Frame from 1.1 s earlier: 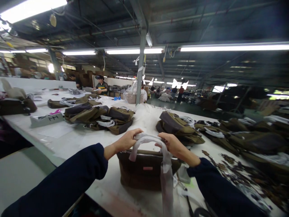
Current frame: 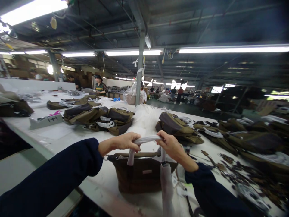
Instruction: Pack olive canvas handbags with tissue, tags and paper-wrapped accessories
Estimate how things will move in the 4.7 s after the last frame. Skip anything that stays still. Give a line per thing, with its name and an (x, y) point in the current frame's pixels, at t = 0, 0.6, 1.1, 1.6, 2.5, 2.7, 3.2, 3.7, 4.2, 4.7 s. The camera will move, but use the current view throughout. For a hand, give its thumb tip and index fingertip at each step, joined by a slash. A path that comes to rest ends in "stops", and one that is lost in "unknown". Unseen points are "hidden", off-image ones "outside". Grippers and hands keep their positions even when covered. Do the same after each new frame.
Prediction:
olive handbag with white-wrapped handles and strap: (142, 172) (135, 162) (108, 156) (120, 162) (120, 165) (118, 166) (115, 165) (114, 166) (115, 166) (117, 167)
small white paper tag: hidden hidden hidden hidden (133, 146) (125, 138) (133, 141) (129, 134) (131, 137) (131, 137)
left hand: (140, 151)/(140, 148) (138, 124)/(136, 130) (114, 122)/(113, 127) (125, 125)/(124, 131) (126, 124)/(128, 132) (124, 131)/(124, 133) (125, 123)/(121, 128) (127, 125)/(125, 126) (130, 129)/(128, 130) (132, 132)/(130, 132)
right hand: (157, 140)/(158, 140) (163, 137)/(162, 133) (159, 162)/(156, 160) unknown

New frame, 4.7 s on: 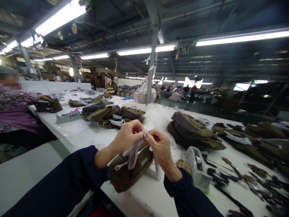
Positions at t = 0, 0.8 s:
small white paper tag: (145, 138) (143, 132)
left hand: (146, 133)/(144, 133) (144, 127)/(141, 124)

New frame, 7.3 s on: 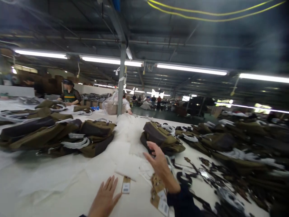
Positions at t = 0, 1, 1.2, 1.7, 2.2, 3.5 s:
olive handbag with flower charm: (162, 134) (165, 120) (162, 117) (124, 131) (106, 147) outside
left hand: (118, 195)/(117, 181) (117, 202)/(116, 185) (116, 202)/(115, 186) (97, 186)/(105, 187) (54, 208)/(70, 191) (102, 191)/(103, 189)
right hand: (147, 153)/(149, 144) (171, 124)/(173, 125) (176, 123)/(177, 123) (169, 145)/(166, 138) (159, 169)/(153, 163) outside

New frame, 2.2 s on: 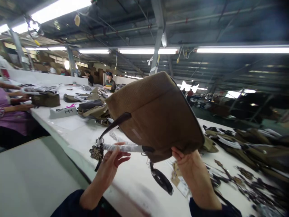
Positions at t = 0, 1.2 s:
olive handbag with flower charm: (154, 118) (155, 188)
left hand: (119, 147)/(123, 143) (137, 155)/(137, 154)
right hand: (192, 145)/(186, 141) (159, 197)/(155, 200)

